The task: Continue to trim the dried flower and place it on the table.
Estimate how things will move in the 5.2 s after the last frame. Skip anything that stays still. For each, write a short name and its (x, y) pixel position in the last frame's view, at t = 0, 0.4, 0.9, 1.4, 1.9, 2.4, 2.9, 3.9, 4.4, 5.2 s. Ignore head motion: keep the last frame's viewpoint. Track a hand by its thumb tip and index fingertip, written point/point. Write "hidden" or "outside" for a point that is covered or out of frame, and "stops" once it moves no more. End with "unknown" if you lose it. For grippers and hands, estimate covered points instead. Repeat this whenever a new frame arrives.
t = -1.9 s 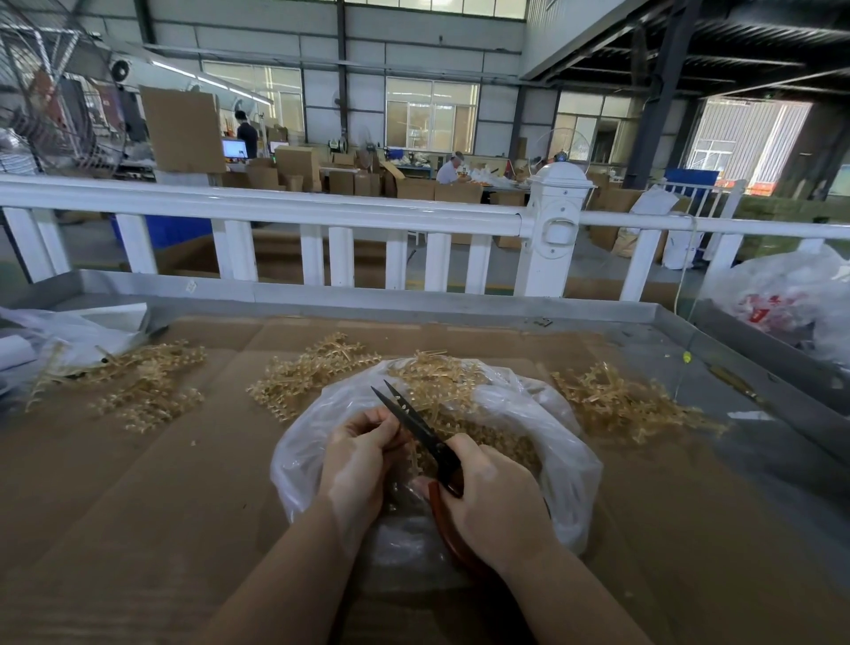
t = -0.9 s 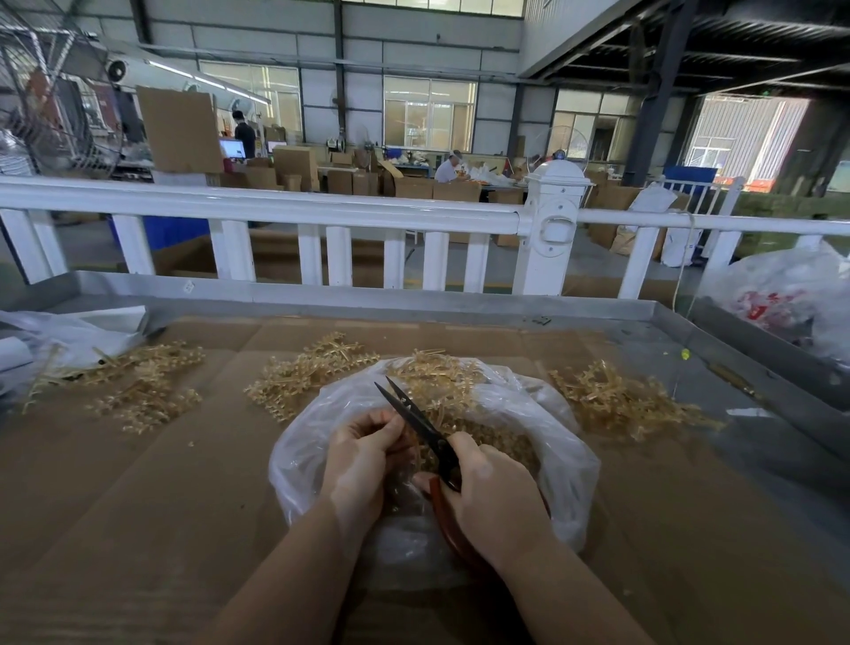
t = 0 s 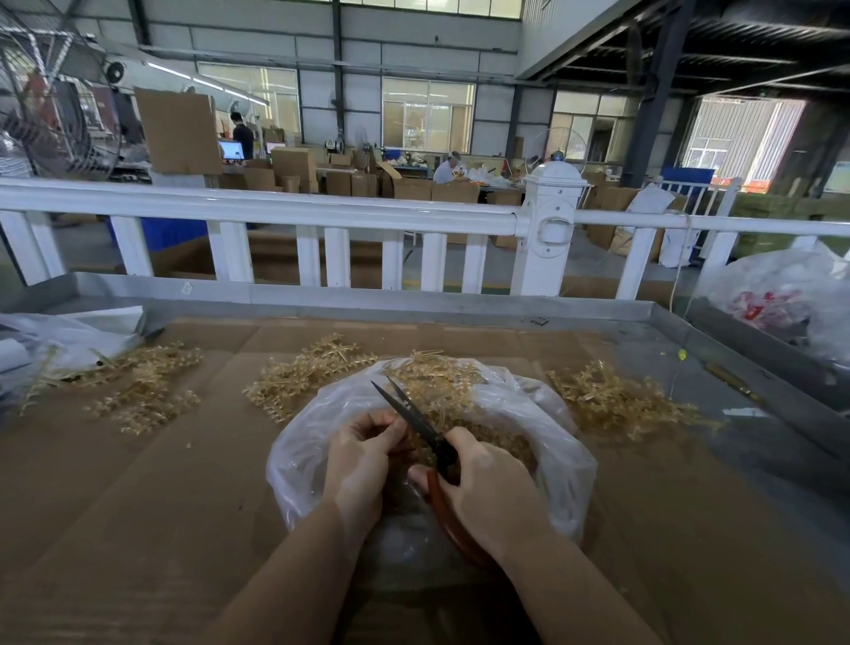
scissors with red-brown handles: (441, 450) (443, 450) (463, 440) (467, 441) (442, 446) (451, 444) (446, 444) (444, 441) (441, 442) (456, 439)
small golden dried flower sprig: (410, 438) (412, 433) (406, 416) (413, 403) (413, 367) (405, 383) (406, 356) (401, 350) (399, 350) (374, 345)
left hand: (404, 423)/(408, 423) (407, 424)/(409, 424) (386, 414)/(384, 409) (398, 429)/(390, 400) (390, 405)/(390, 377) (386, 402)/(387, 384) (386, 402)/(388, 377) (390, 404)/(371, 393) (393, 409)/(381, 396) (383, 400)/(377, 391)
right hand: (406, 460)/(433, 439) (409, 457)/(433, 435) (437, 459)/(462, 438) (440, 465)/(468, 436) (416, 474)/(441, 436) (420, 468)/(445, 435) (418, 475)/(441, 438) (408, 455)/(433, 446) (402, 458)/(430, 451) (428, 456)/(447, 428)

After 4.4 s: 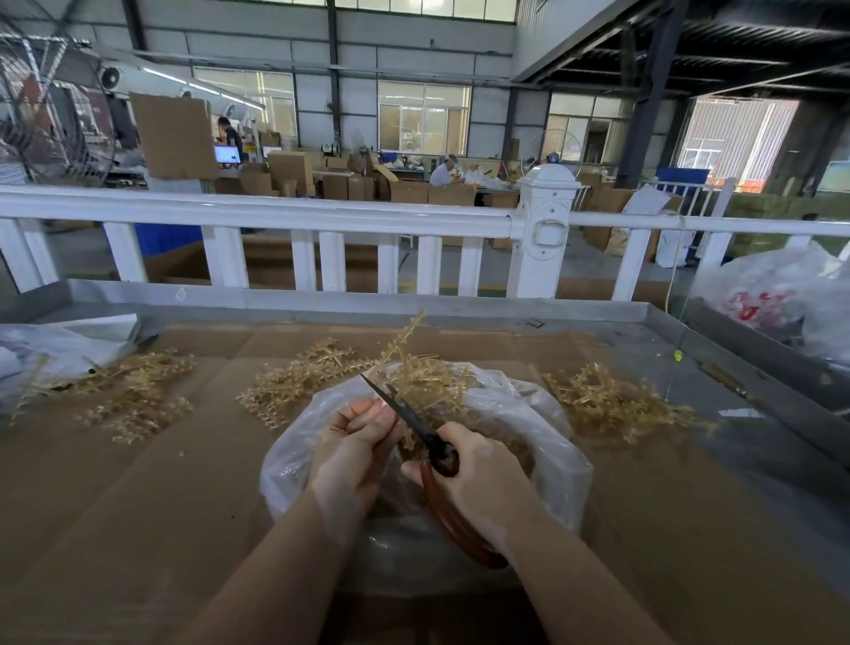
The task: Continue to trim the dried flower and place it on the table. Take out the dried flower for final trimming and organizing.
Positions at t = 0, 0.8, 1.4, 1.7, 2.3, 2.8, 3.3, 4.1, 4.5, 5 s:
scissors with red-brown handles: (437, 447) (453, 443) (452, 445) (452, 444) (462, 439) (464, 438) (458, 446) stops
small golden dried flower sprig: (394, 354) (370, 349) (379, 365) (380, 365) (381, 358) (428, 364) stops
branched golden dried flower sprig: hidden hidden hidden hidden hidden (278, 389) (278, 389) (281, 389) (293, 398) (280, 366)
left hand: (390, 413)/(377, 400) (380, 404)/(373, 395) (365, 414)/(371, 405) (367, 417)/(369, 401) (377, 375)/(384, 374) (390, 372)/(392, 369) (315, 410)/(303, 411) (298, 424)/(307, 432) (304, 405)/(294, 402) (210, 335)/(216, 338)
right hand: (398, 464)/(427, 456) (424, 461)/(443, 432) (429, 466)/(446, 430) (427, 467)/(447, 431) (443, 462)/(459, 429) (442, 458)/(461, 427) (438, 462)/(452, 430) (436, 463)/(450, 434) (436, 460)/(452, 426) (436, 460)/(454, 424)

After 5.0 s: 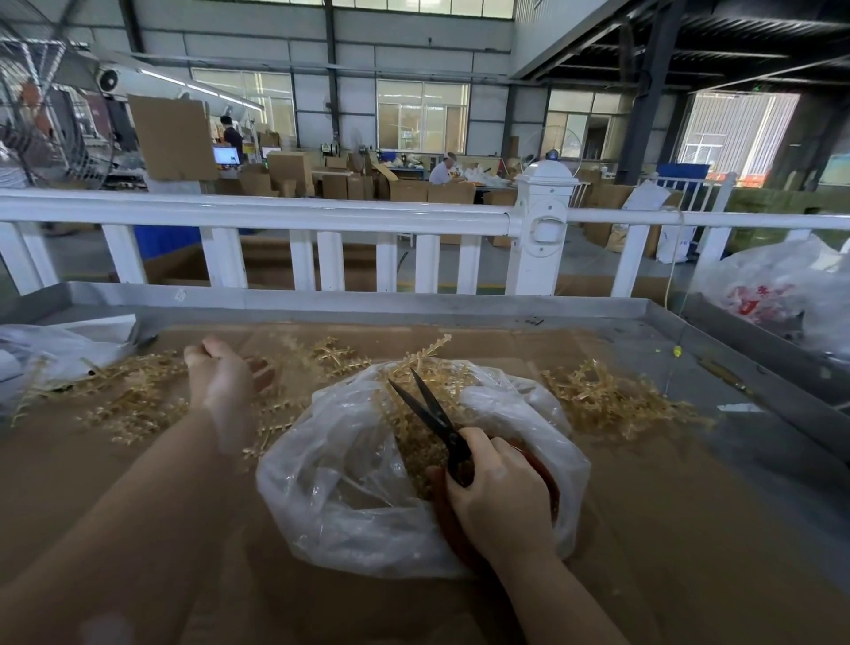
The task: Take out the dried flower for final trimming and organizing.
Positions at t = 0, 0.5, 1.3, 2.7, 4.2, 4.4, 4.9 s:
scissors with red-brown handles: (454, 443) (460, 435) (470, 431) (465, 436) (435, 444) stops
branched golden dried flower sprig: (276, 366) (347, 362) (411, 416) (417, 431) (346, 413) stops
left hand: (206, 336)/(213, 339) (351, 371)/(351, 363) (403, 458)/(405, 399) (452, 446)/(446, 446) (375, 399)/(378, 403) (379, 398)/(380, 399) (384, 401)/(385, 398)
right hand: (433, 458)/(451, 422) (439, 469)/(461, 432) (445, 459)/(467, 424) (451, 462)/(458, 420) (404, 458)/(427, 435) (403, 458)/(426, 444) (401, 455)/(427, 452)

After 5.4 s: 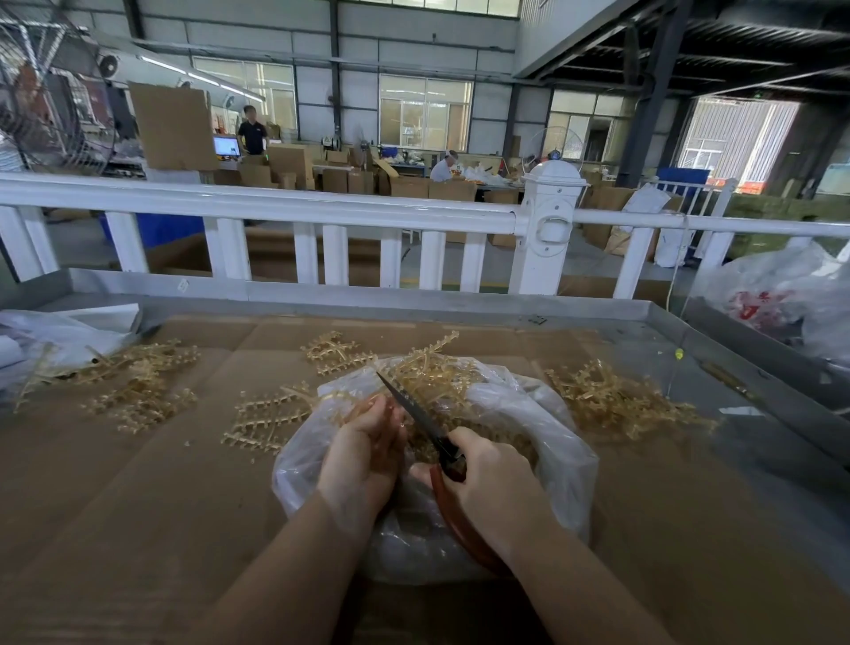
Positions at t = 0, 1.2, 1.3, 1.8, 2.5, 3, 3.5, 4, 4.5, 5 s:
left hand: (394, 401)/(396, 394) (406, 412)/(406, 406) (400, 404)/(407, 397) (407, 416)/(415, 408) (400, 412)/(402, 401) (412, 420)/(407, 403) (412, 420)/(411, 402) (411, 422)/(416, 405) (412, 426)/(412, 411) (417, 428)/(420, 407)

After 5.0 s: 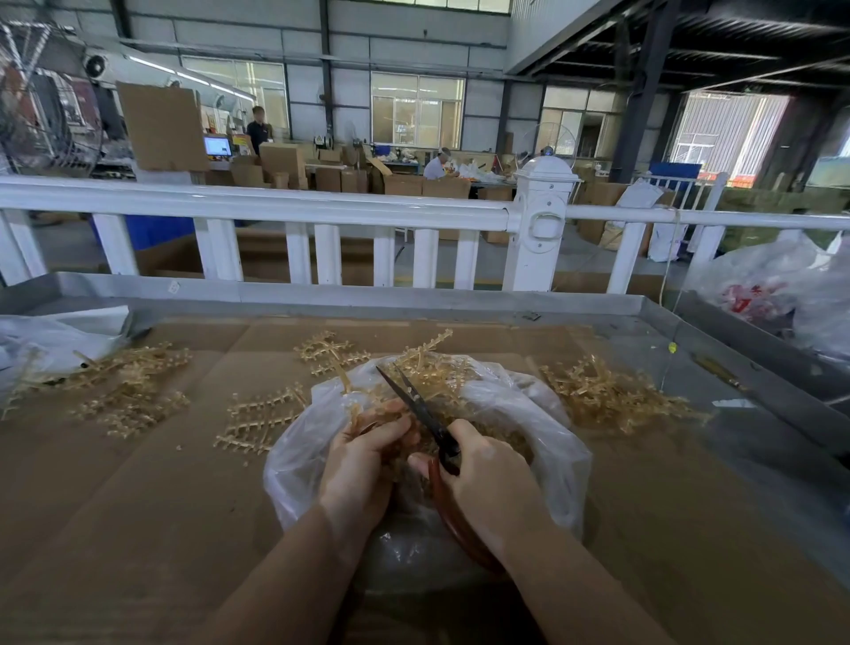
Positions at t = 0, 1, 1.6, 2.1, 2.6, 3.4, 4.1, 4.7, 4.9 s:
branched golden dried flower sprig: (371, 411) (370, 412) (372, 413) (375, 413) (377, 411) (381, 410) (389, 407) (381, 395) (378, 397)
left hand: (411, 427)/(414, 406) (411, 416)/(415, 408) (405, 418)/(407, 414) (413, 412)/(415, 408) (413, 415)/(410, 411) (394, 405)/(396, 400) (409, 423)/(390, 399) (396, 415)/(397, 403) (391, 412)/(393, 404)
right hand: (409, 451)/(439, 443) (411, 448)/(434, 434) (408, 455)/(432, 442) (410, 452)/(436, 440) (412, 455)/(435, 445) (433, 455)/(449, 420) (443, 463)/(457, 429) (436, 471)/(451, 430) (436, 470)/(456, 428)

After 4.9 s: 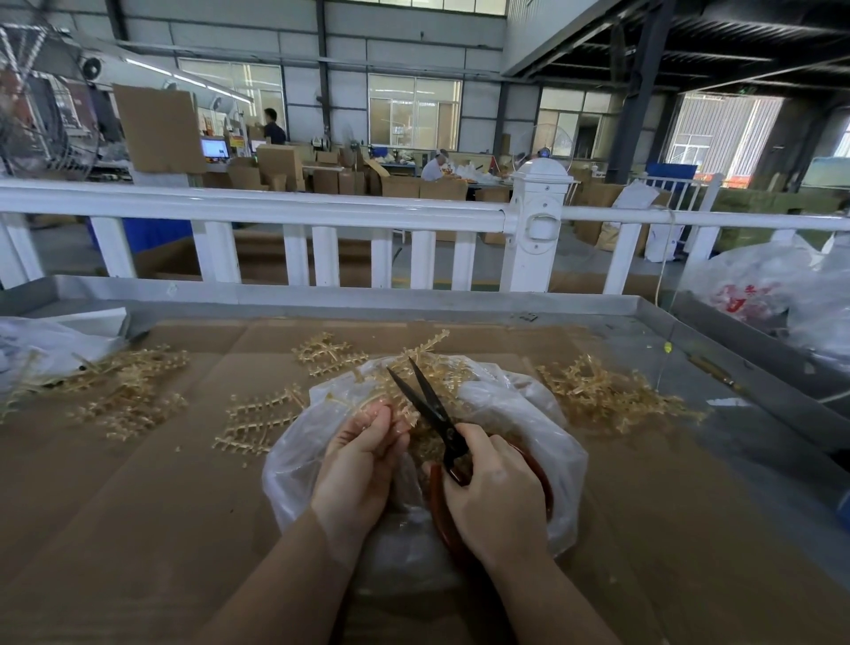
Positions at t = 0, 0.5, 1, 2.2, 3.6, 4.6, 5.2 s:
scissors with red-brown handles: (453, 440) (470, 429) (472, 428) (463, 434) (454, 442) stops
branched golden dried flower sprig: (376, 398) (415, 423) (429, 429) (398, 404) (375, 391) stops
left hand: (389, 413)/(391, 405) (417, 429)/(419, 417) (428, 438)/(438, 424) (413, 418)/(410, 410) (408, 409)/(401, 403) (390, 388)/(403, 388) (397, 402)/(401, 396)
right hand: (434, 470)/(453, 429) (443, 451)/(467, 420) (441, 446)/(467, 418) (424, 450)/(450, 416) (418, 455)/(446, 440) stops

